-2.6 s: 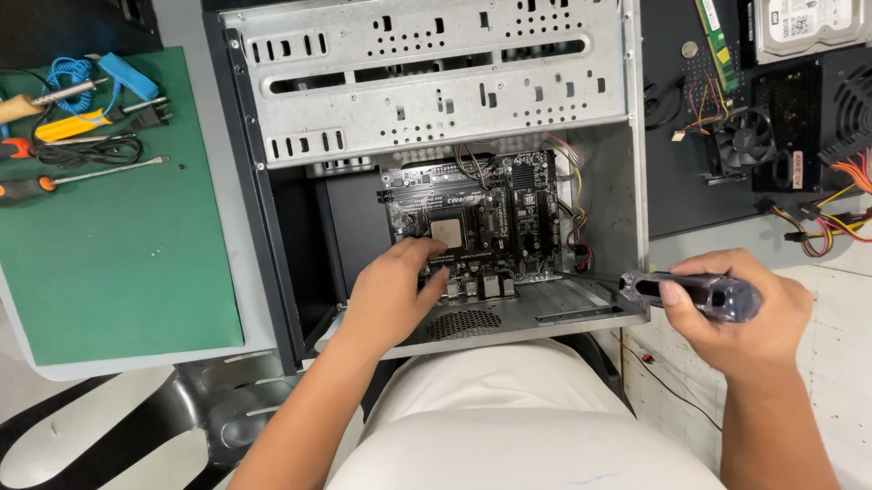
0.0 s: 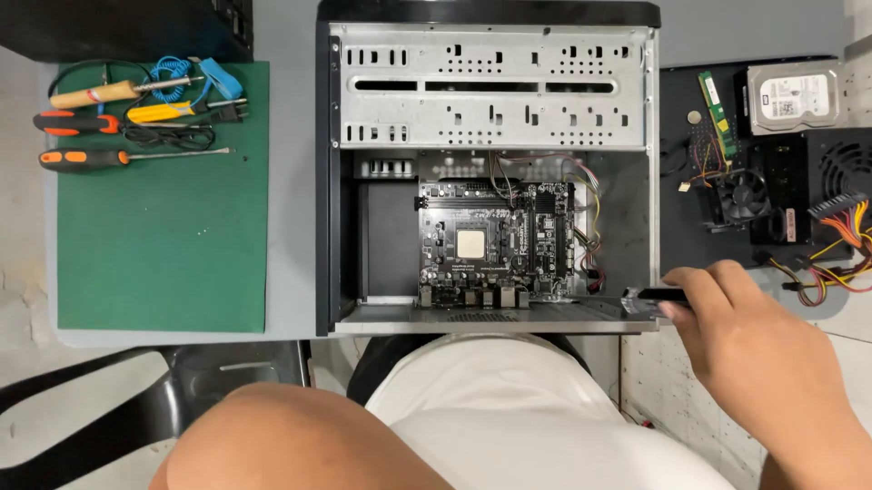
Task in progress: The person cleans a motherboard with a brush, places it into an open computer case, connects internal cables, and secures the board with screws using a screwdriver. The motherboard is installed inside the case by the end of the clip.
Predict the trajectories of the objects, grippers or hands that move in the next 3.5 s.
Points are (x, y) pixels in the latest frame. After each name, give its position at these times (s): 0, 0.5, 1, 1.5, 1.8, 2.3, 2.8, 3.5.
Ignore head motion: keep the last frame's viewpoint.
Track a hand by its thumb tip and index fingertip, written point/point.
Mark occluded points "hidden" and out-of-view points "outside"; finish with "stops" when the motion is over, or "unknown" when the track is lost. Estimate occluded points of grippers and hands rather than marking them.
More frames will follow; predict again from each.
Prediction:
long screwdriver with clear dark handle: (646, 295) (651, 300) (638, 288) (642, 297) (626, 287) (612, 276) (622, 286) (625, 303)
right hand: (673, 318)/(677, 287) (671, 324)/(677, 282) (660, 301)/(676, 286) (658, 315)/(694, 296) (635, 298)/(683, 291) (639, 297)/(648, 265) (637, 293)/(683, 289) (636, 316)/(670, 304)

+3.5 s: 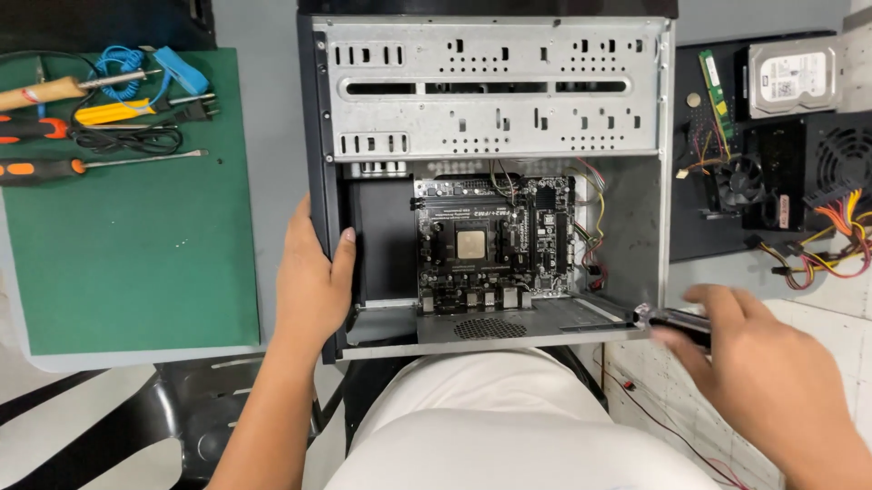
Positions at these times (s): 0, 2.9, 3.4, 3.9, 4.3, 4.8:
long screwdriver with clear dark handle: (654, 317) (689, 329) (680, 299) (711, 331) (753, 305) (684, 303)
small black screw: (219, 159) (478, 399) (509, 377) (549, 368) hidden hidden
left hand: (345, 231)/(307, 196) (477, 369)/(438, 349) (491, 353)/(460, 344) (520, 340)/(506, 335) (389, 238)/(326, 185) (366, 240)/(308, 193)
right hand: (668, 333)/(702, 319) (837, 367)/(849, 338) (805, 295)/(819, 298) (828, 371)/(842, 344) (798, 310)/(794, 292) (668, 299)/(677, 290)

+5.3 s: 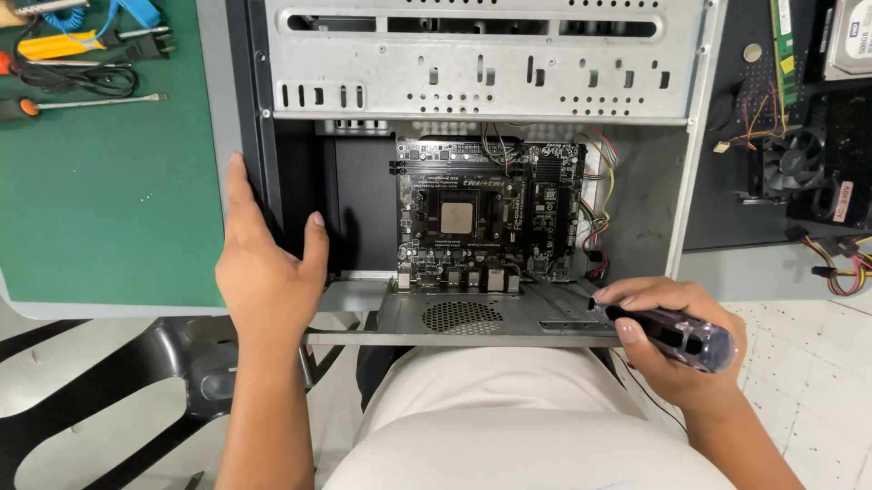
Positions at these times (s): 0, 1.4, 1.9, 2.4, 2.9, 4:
long screwdriver with clear dark handle: (643, 321) (596, 328) (586, 310) (588, 321) (570, 326) (720, 356)
left hand: (311, 221)/(234, 166) (275, 213)/(301, 167) (270, 219)/(298, 174) (266, 218)/(297, 177) (269, 221)/(297, 180) (286, 222)/(240, 150)
right hand: (621, 321)/(630, 307) (606, 349)/(672, 364) (625, 348)/(634, 310) (606, 339)/(678, 367) (577, 351)/(646, 362) (771, 402)/(784, 350)

